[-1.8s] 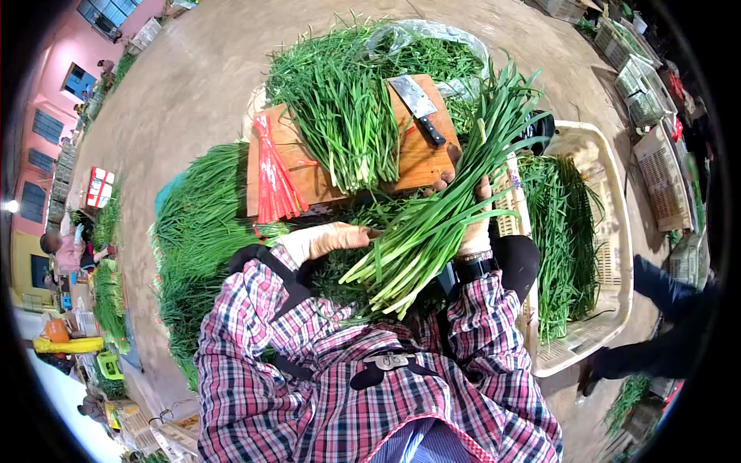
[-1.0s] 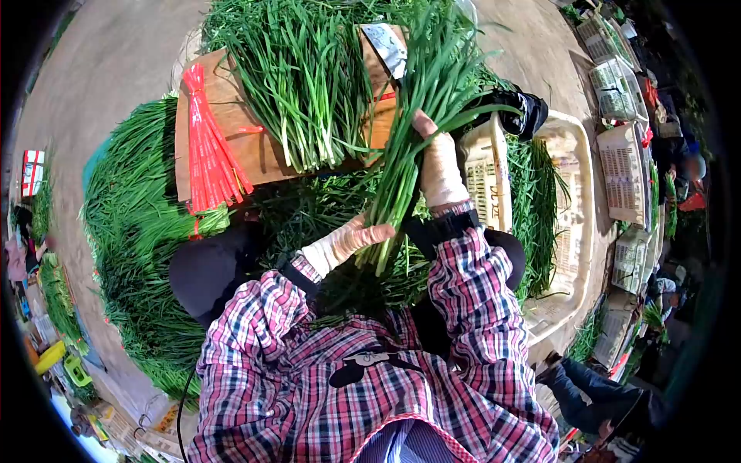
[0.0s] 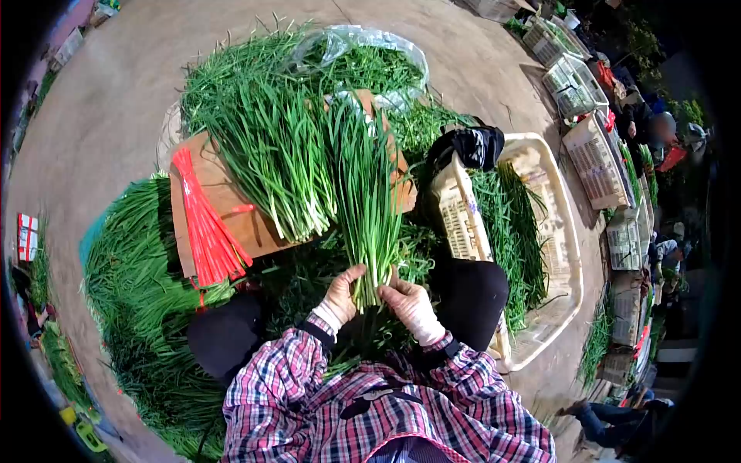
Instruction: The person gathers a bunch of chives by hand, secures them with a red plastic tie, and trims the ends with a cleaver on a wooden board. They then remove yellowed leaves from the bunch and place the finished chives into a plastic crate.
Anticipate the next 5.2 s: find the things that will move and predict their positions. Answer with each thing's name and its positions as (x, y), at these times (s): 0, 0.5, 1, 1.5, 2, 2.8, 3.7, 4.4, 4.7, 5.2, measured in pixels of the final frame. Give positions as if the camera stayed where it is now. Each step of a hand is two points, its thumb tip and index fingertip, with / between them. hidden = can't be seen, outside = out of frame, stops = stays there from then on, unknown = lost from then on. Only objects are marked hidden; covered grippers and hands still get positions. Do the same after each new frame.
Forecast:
handful of green chives: (368, 203) (374, 199) (374, 184) (357, 235) (382, 312) (297, 316) (274, 318) (303, 351) (289, 358) (310, 357)
left hand: (360, 265)/(376, 265) (377, 283)/(385, 279) (360, 305)/(356, 288) (324, 358)/(316, 335) (314, 400)/(305, 377) (298, 425)/(289, 398) (291, 432)/(283, 415) (264, 425)/(266, 397) (272, 427)/(274, 416) (292, 426)/(283, 408)
right hand: (381, 288)/(380, 287) (377, 292)/(381, 291) (380, 332)/(378, 325) (513, 331)/(486, 328) (466, 281)/(443, 288) (646, 207)/(639, 185) (487, 248)/(461, 240) (385, 386)/(357, 378) (396, 362)/(367, 336) (407, 337)/(385, 322)

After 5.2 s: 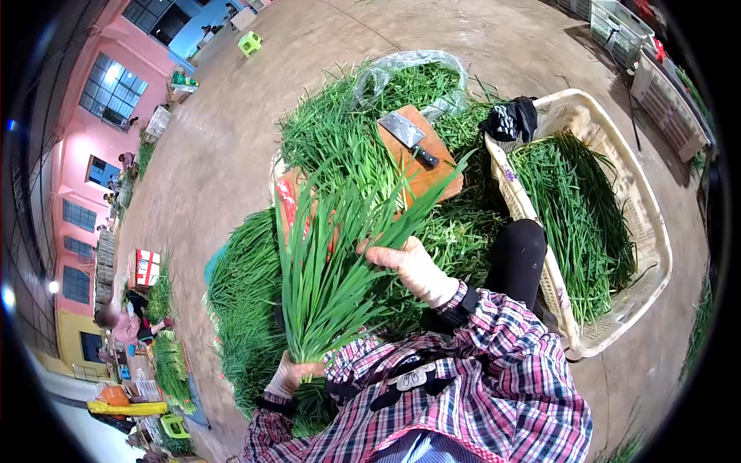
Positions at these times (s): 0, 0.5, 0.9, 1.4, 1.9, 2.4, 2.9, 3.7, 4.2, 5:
handful of green chives: (326, 284) (311, 282) (294, 283) (334, 270) (354, 260) (344, 263) (338, 308) (349, 343) (325, 304) (375, 232)
left hand: (321, 361)/(323, 349) (307, 364)/(315, 354) (300, 366)/(306, 362) (305, 360)/(309, 344) (251, 320)/(248, 283) (232, 294)/(237, 255) (243, 301)/(250, 281) (293, 320)/(300, 308) (241, 308)/(242, 292) (367, 291)/(378, 286)
right hand: (370, 254)/(362, 248) (485, 179)/(472, 174) (438, 223)/(421, 227) (393, 213)/(375, 207) (498, 180)/(487, 170) (498, 245)/(489, 183) (401, 284)/(384, 247) (325, 293)/(328, 288) (461, 145)/(455, 145) (388, 302)/(370, 288)

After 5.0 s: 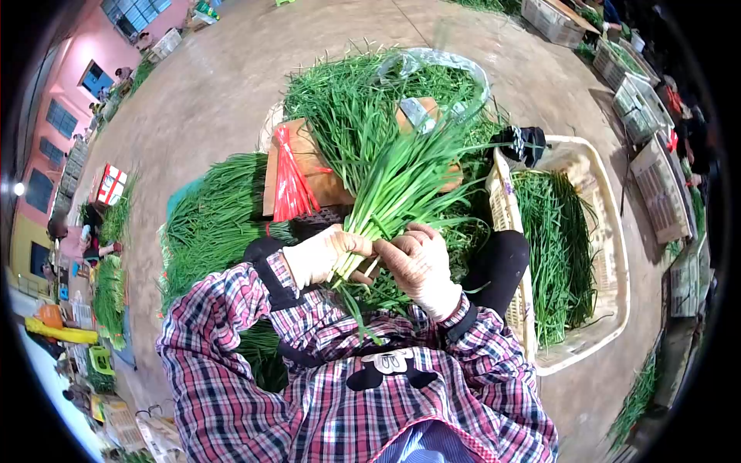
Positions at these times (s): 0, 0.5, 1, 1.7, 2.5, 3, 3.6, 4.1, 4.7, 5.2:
handful of green chives: (396, 191) (407, 196) (398, 180) (397, 158) (495, 206) (515, 206) (550, 219) (566, 226) (534, 203) (523, 214)
left hand: (370, 248)/(379, 247) (374, 274)/(383, 273) (370, 248)/(370, 251) (339, 240)/(341, 223) (395, 217)/(406, 199) (355, 246)/(355, 233) (304, 247)/(301, 245) (417, 248)/(425, 214) (460, 209)/(460, 204) (344, 210)/(346, 220)
right hand: (390, 263)/(379, 243) (389, 278)/(366, 251) (402, 330)/(378, 313) (473, 226)/(476, 209) (507, 212)/(475, 179) (552, 191)/(538, 179) (589, 216)/(580, 196) (597, 219)/(592, 189) (543, 204)/(528, 180) (559, 205)/(545, 191)

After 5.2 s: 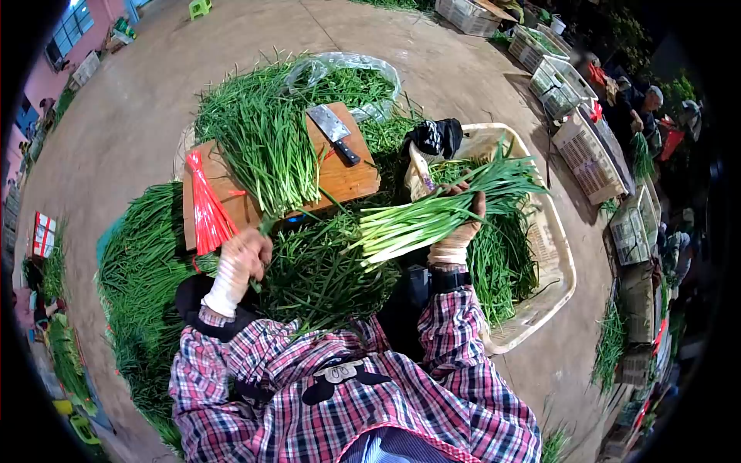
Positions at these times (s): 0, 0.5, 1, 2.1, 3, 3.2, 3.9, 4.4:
handful of green chives: (449, 211) (397, 190) (332, 131) (254, 139) hidden hidden hidden hidden
large bundle of green chives: (274, 160) (274, 160) (274, 160) (259, 150) (250, 137) (260, 152) stops
left hand: (261, 238)/(266, 247) (272, 216)/(300, 199) (213, 189)/(224, 176) (271, 178)/(250, 157) (265, 177)/(260, 171) (242, 202)/(235, 196) (237, 184)/(243, 190) (238, 186)/(242, 189)
right hand: (486, 196)/(469, 184) (441, 172)/(418, 136) (339, 100)/(320, 101) (265, 127)/(275, 121) (250, 169)/(246, 168) (256, 168)/(251, 166) (260, 131)/(258, 123) (331, 159)/(333, 157)

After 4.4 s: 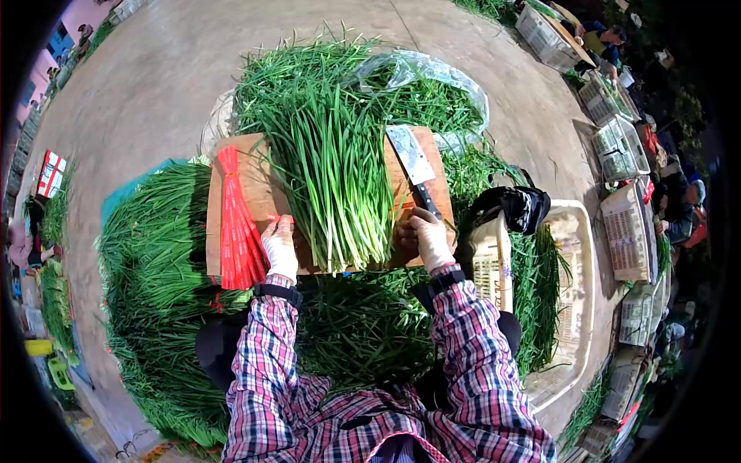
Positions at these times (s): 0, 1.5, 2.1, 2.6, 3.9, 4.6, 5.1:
large bundle of green chives: (333, 185) (322, 179) (340, 181) (360, 196) (382, 186) (353, 190) (346, 184)
red plastic tie: (276, 219) (299, 227) (297, 246) (283, 210) (305, 209) (310, 218) (304, 213)
left hand: (285, 214)/(289, 217) (281, 201)/(279, 206) (275, 203)/(279, 209) (290, 209)/(292, 219) (294, 206)/(296, 205) (306, 226)/(301, 219) (308, 224)/(305, 221)
right hand: (412, 215)/(412, 208) (310, 236)/(314, 233) (305, 254)/(305, 250) (299, 257)/(299, 255) (302, 200)/(308, 196) (309, 211)/(311, 205) (307, 211)/(311, 208)

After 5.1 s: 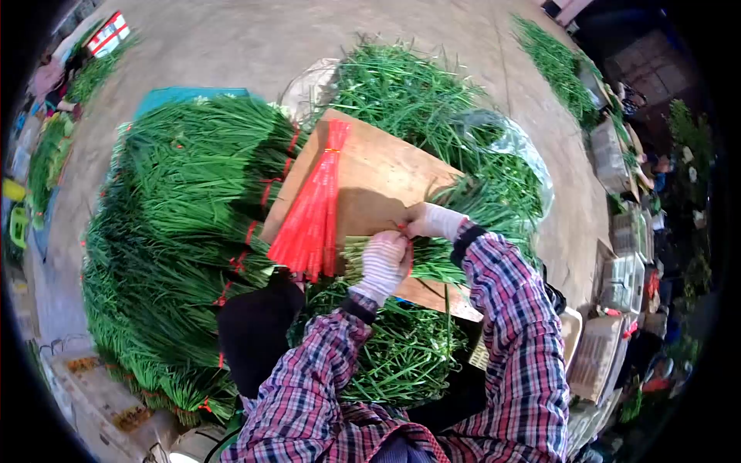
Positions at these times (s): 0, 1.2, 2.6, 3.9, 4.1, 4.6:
large bundle of green chives: (457, 231) (466, 231) (465, 256) (453, 258) (458, 258) (463, 259)
red plastic tie: (404, 234) hidden (424, 272) (409, 266) (415, 266) (410, 262)
left hand: (408, 248)/(406, 244) (415, 266)/(409, 257) (408, 256)/(411, 250) (402, 274)/(402, 244) (399, 273)/(408, 249) (402, 257)/(406, 250)
right hand: (403, 232)/(403, 229) (405, 209)/(398, 210) (478, 260)/(472, 254) (446, 327)/(436, 316) (427, 289)/(435, 268) (421, 274)/(424, 268)

